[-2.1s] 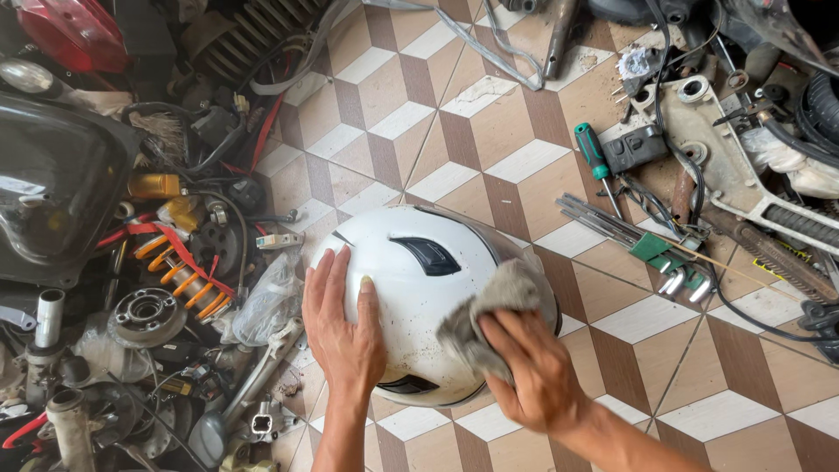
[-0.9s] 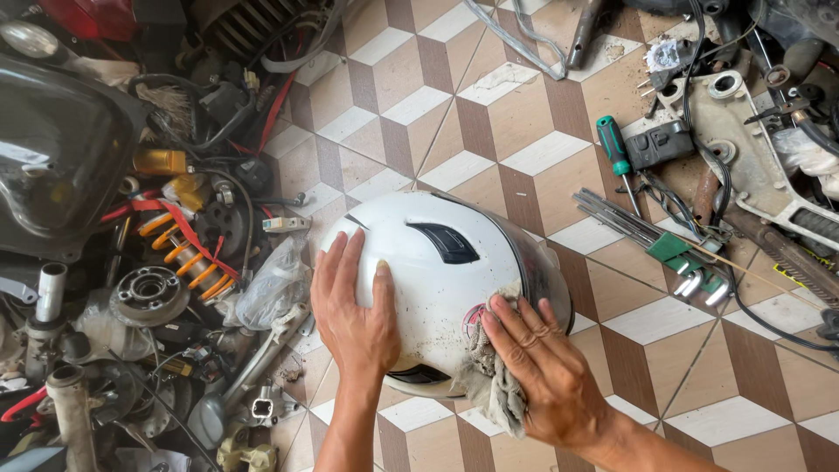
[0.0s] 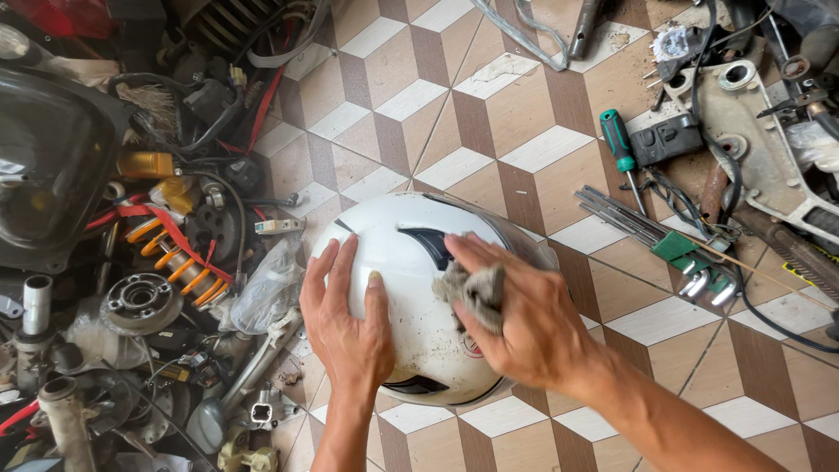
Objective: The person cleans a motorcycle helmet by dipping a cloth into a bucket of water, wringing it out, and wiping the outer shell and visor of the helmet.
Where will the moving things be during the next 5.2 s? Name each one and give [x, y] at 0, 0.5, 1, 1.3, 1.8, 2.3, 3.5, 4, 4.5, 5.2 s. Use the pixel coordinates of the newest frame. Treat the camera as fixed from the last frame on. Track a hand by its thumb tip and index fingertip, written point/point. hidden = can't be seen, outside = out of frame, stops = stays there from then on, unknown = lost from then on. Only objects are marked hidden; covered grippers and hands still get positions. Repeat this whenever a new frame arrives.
white Yamaha motorcycle helmet: [430, 298] [437, 290] [439, 287] [443, 288] [442, 281] [443, 284] [449, 271] [452, 249] [489, 247] [478, 244]
grey cleaning cloth: [475, 295] [545, 151] [496, 326] [420, 221] [495, 354] [452, 199] [556, 300] [542, 131] [445, 333] [612, 193]
left hand: [374, 280]/[352, 242] [372, 278]/[349, 240] [376, 274]/[353, 234] [377, 278]/[356, 231] [373, 273]/[351, 230] [370, 277]/[352, 234] [345, 259]/[341, 213] [304, 303]/[314, 281] [347, 316]/[343, 265] [415, 343]/[339, 304]
right hand: [462, 308]/[459, 241] [538, 159]/[502, 134] [472, 332]/[472, 284] [409, 237]/[400, 207] [471, 370]/[470, 317] [449, 216]/[450, 164] [538, 318]/[547, 280] [527, 158]/[519, 135] [444, 346]/[420, 314] [642, 173]/[600, 153]

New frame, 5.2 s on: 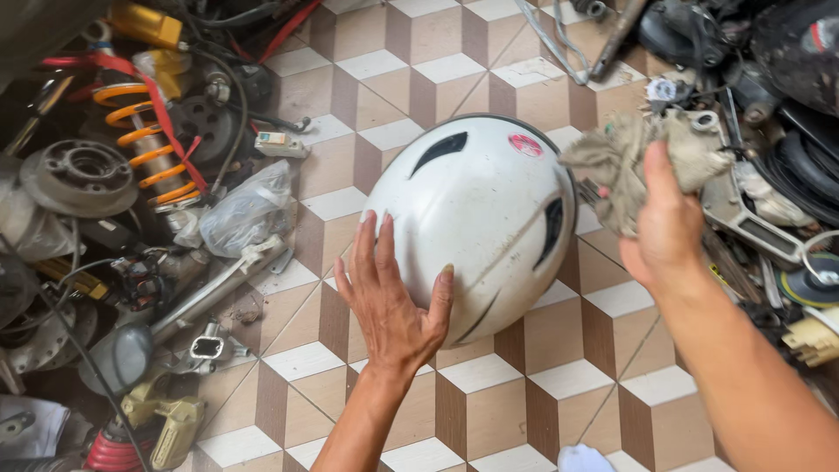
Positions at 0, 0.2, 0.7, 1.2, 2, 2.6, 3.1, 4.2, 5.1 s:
white Yamaha motorcycle helmet: [469, 229] [477, 217] [554, 208] stops
grey cleaning cloth: [636, 168] [826, 331] [772, 462] [772, 457] outside outside outside outside outside
left hand: [448, 275]/[385, 223] [479, 280]/[417, 223] [701, 366]/[745, 315] outside outside outside outside outside outside
right hand: [668, 149]/[628, 139] outside/[811, 295] [747, 467]/[787, 466] [762, 468]/[782, 448] outside outside outside outside outside

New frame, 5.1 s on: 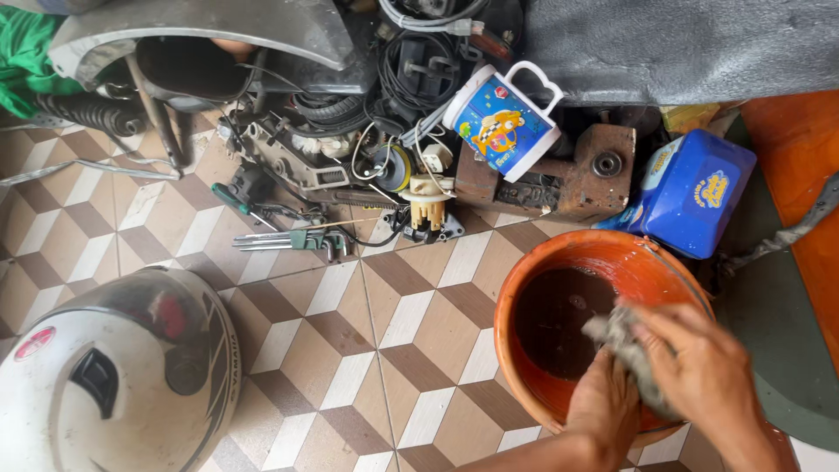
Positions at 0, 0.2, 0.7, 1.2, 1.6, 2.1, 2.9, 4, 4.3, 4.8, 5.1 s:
white Yamaha motorcycle helmet: [111, 383] [111, 383] [111, 383] [111, 383] [139, 410] [160, 391] [187, 383] [173, 374] stops
grey cleaning cloth: [633, 351] [666, 329] [584, 294] [263, 331] [155, 323] [172, 430] [195, 279] [221, 372] [198, 277] [229, 327] [222, 335]
left hand: [631, 412]/[637, 364] [615, 345]/[601, 298] [562, 277]/[584, 273] [175, 404]/[213, 350] [119, 436]/[105, 425] [148, 438]/[103, 417] [159, 437]/[130, 414] [201, 434]/[149, 416] [198, 426]/[147, 417] stops
right hand: [645, 327]/[637, 296] [672, 316]/[664, 283] [715, 303]/[679, 277] [301, 235]/[313, 240] [152, 329]/[139, 276] [206, 428]/[143, 430] [196, 282]/[206, 268] [241, 369]/[215, 345] [212, 296]/[206, 273] [235, 330]/[219, 303] [226, 338]/[213, 311]

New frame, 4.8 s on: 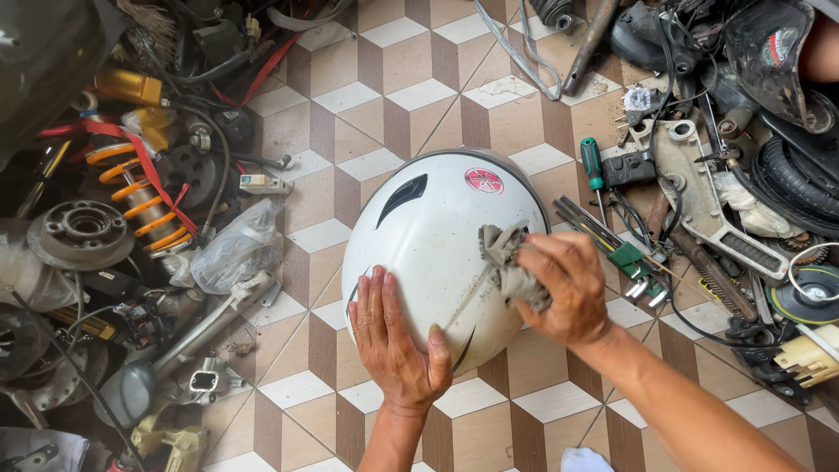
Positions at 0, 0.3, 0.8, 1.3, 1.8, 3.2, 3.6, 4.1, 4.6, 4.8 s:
white Yamaha motorcycle helmet: [447, 262] [440, 263] [435, 258] [431, 258] [431, 257] [422, 253] [430, 251] [422, 265] [443, 253] [419, 263]
grey cleaning cloth: [511, 266] [503, 268] [503, 229] [503, 235] [491, 290] [462, 202] [454, 147] [421, 331] [382, 285] [343, 387]
left hand: [434, 328]/[387, 275] [433, 325]/[383, 274] [427, 332]/[390, 271] [431, 337]/[387, 271] [428, 338]/[393, 271] [465, 332]/[388, 279] [348, 379]/[309, 321] [336, 315]/[335, 278] [420, 384]/[418, 374] [407, 386]/[404, 358]
right hand: [512, 273]/[526, 239] [504, 274]/[517, 243] [492, 266]/[499, 232] [495, 268]/[502, 239] [481, 306]/[496, 283] [460, 232]/[459, 202] [455, 154]/[448, 147] [408, 382]/[403, 368] [366, 323]/[364, 295] [358, 420]/[341, 395]

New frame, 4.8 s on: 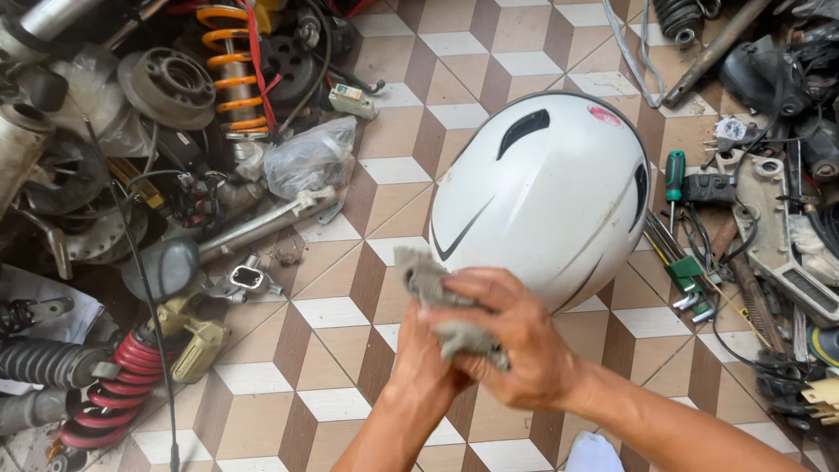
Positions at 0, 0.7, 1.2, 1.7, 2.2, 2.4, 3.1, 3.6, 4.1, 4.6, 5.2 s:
white Yamaha motorcycle helmet: [540, 203] [551, 192] [521, 181] [513, 180] [502, 179] [503, 182] [504, 180] [500, 177] [506, 173] [512, 170] [505, 160]
grey cleaning cloth: [446, 304] [523, 313] [669, 210] [572, 227] [549, 258] [525, 167] [502, 173] [478, 86] [522, 117] [536, 130] [541, 204]
left hand: [486, 324]/[487, 297] [628, 199]/[623, 123] [535, 154]/[511, 97] [505, 163]/[480, 106] [494, 162]/[468, 108] [494, 160]/[467, 106] [494, 155]/[466, 100] [485, 169]/[463, 108] [491, 169]/[470, 110] [497, 166]/[476, 105] [495, 154]/[467, 88]
right hand: [456, 339]/[442, 311] [474, 348]/[467, 330] [713, 215]/[666, 183] [559, 238]/[562, 205] [528, 268]/[534, 242] [524, 181]/[507, 173] [510, 179]/[482, 180] [474, 112]/[470, 96] [509, 133]/[507, 95] [524, 138]/[524, 107] [531, 225]/[542, 189]

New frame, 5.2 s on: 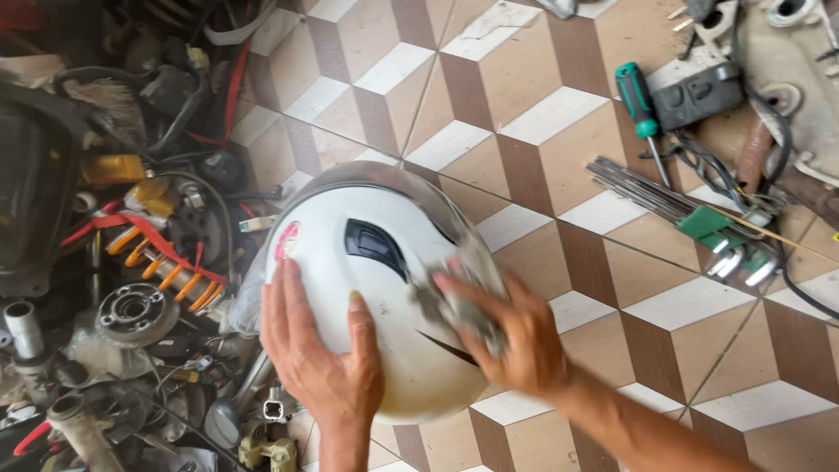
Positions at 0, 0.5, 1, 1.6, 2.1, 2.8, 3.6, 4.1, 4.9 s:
white Yamaha motorcycle helmet: [380, 292] [391, 303] [395, 300] [397, 291] [336, 238] [341, 219] [383, 327] [387, 399] [402, 399]
grey cleaning cloth: [459, 299] [518, 302] [469, 196] [334, 285] [280, 239] [447, 181] [422, 298] [436, 412] [478, 339]
left hand: [359, 300]/[291, 261] [358, 309]/[294, 272] [364, 319]/[295, 281] [295, 338]/[258, 286] [390, 454]/[343, 394] [268, 308]/[292, 281] [354, 419]/[360, 385] [344, 417]/[298, 388] [360, 417]/[299, 395]
right hand: [459, 327]/[447, 286] [504, 311]/[501, 293] [474, 217]/[462, 220] [360, 337]/[326, 289] [279, 267]/[273, 256] [440, 179]/[431, 174] [420, 341]/[399, 303] [446, 440]/[398, 401] [476, 383]/[450, 338]

